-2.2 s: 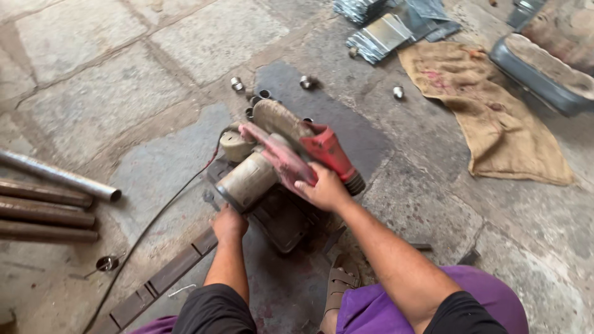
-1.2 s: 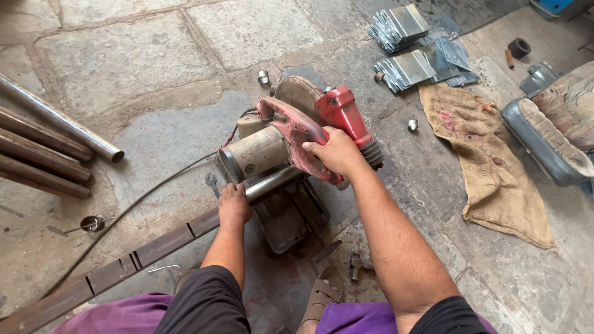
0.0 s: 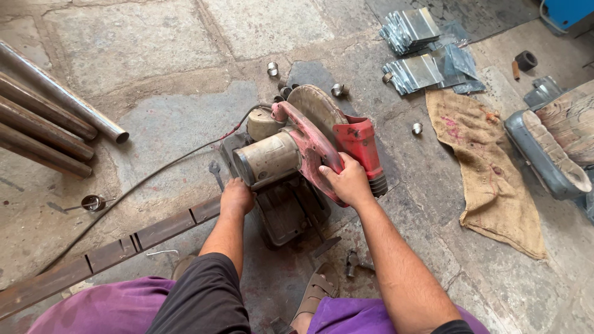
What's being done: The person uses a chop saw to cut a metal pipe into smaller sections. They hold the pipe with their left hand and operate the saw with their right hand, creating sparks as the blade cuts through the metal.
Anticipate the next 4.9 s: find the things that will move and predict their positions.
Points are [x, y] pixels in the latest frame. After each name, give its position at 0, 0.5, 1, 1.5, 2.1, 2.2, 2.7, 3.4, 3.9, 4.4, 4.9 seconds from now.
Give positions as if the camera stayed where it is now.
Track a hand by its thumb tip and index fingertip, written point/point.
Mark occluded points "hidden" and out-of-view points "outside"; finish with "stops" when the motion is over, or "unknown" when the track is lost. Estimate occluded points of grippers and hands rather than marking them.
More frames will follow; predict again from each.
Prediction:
right hand: [321, 168]/[329, 159] [321, 170]/[329, 160] [321, 171]/[330, 162] [321, 172]/[329, 162] [321, 172]/[329, 162] [321, 172]/[329, 162] [322, 174]/[329, 164] [321, 177]/[328, 166] stops

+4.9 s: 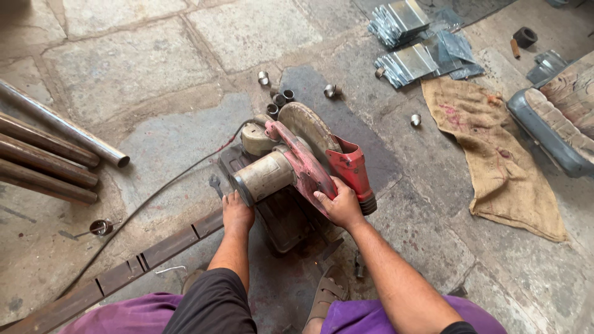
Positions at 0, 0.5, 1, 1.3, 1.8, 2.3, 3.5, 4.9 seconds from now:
left hand: [250, 204]/[236, 190] [251, 206]/[244, 188] [258, 202]/[248, 190] [259, 201]/[248, 189] [251, 201]/[240, 187] [252, 202]/[245, 193] stops
right hand: [316, 193]/[323, 179] [294, 127]/[300, 129] [287, 127]/[294, 131] [291, 138]/[299, 137] [296, 147]/[306, 143] [303, 163]/[315, 151] [307, 175]/[319, 161] [309, 178]/[317, 166]

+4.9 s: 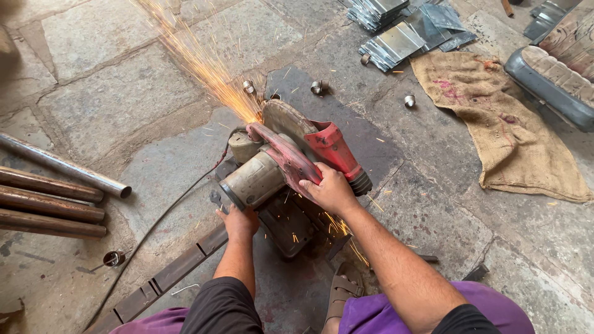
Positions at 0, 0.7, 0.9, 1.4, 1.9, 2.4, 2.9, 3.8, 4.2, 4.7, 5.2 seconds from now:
left hand: [255, 214]/[249, 204] [255, 214]/[249, 202] [255, 214]/[250, 202] [254, 210]/[248, 199] [255, 212]/[247, 199] [254, 210]/[247, 199] [254, 211]/[246, 199] [254, 211]/[238, 198] [254, 211]/[243, 200] [252, 211]/[244, 198] [252, 209]/[244, 194]
right hand: [301, 182]/[309, 168] [301, 183]/[312, 167] [302, 184]/[312, 167] [302, 185]/[312, 168] [303, 186]/[312, 169] [304, 187]/[312, 171] [304, 189]/[314, 173] [305, 191]/[313, 175] stops

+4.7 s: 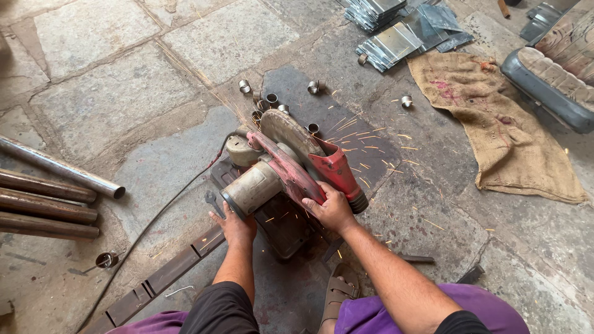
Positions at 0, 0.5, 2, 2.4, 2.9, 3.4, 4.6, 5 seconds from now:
right hand: [304, 200]/[311, 183] [304, 201]/[311, 184] [291, 177]/[300, 157] [280, 162]/[287, 151] [282, 164]/[286, 148] [279, 165]/[293, 144] [275, 162]/[274, 127] outside/[539, 5]

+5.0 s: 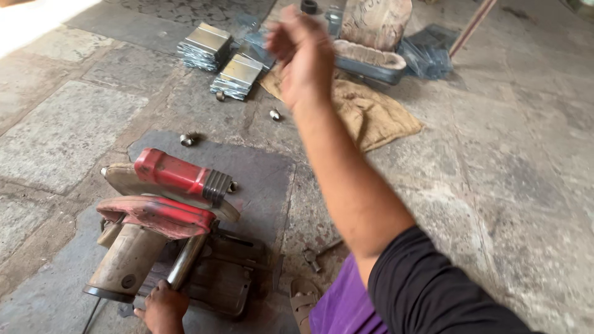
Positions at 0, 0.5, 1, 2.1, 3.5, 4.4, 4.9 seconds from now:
left hand: [183, 289]/[166, 286] [180, 289]/[160, 286] [185, 285]/[165, 282] [183, 284]/[166, 274] [187, 282]/[175, 280] [183, 281]/[164, 273] [183, 281]/[165, 272]
right hand: [289, 11]/[287, 18] [326, 14]/[321, 12] [170, 232]/[152, 183] [166, 216]/[166, 191] [196, 230]/[199, 209] [203, 235]/[206, 210] [204, 236]/[206, 214]

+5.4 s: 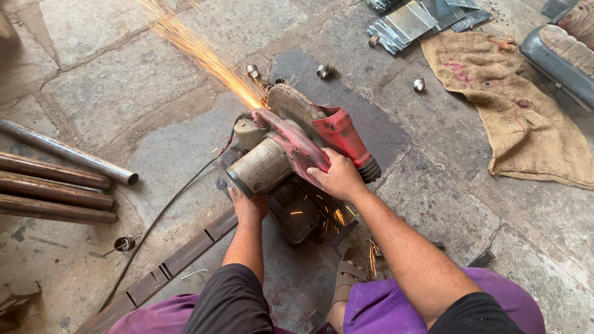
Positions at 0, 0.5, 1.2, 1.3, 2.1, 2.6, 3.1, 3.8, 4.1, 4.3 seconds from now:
right hand: [309, 171]/[317, 153] [309, 171]/[317, 153] [309, 171]/[318, 153] [309, 171]/[318, 153] [311, 173]/[319, 155] [311, 174]/[318, 156] [312, 175]/[319, 158] [313, 177]/[321, 159] [314, 177]/[320, 158] [306, 156]/[314, 136]

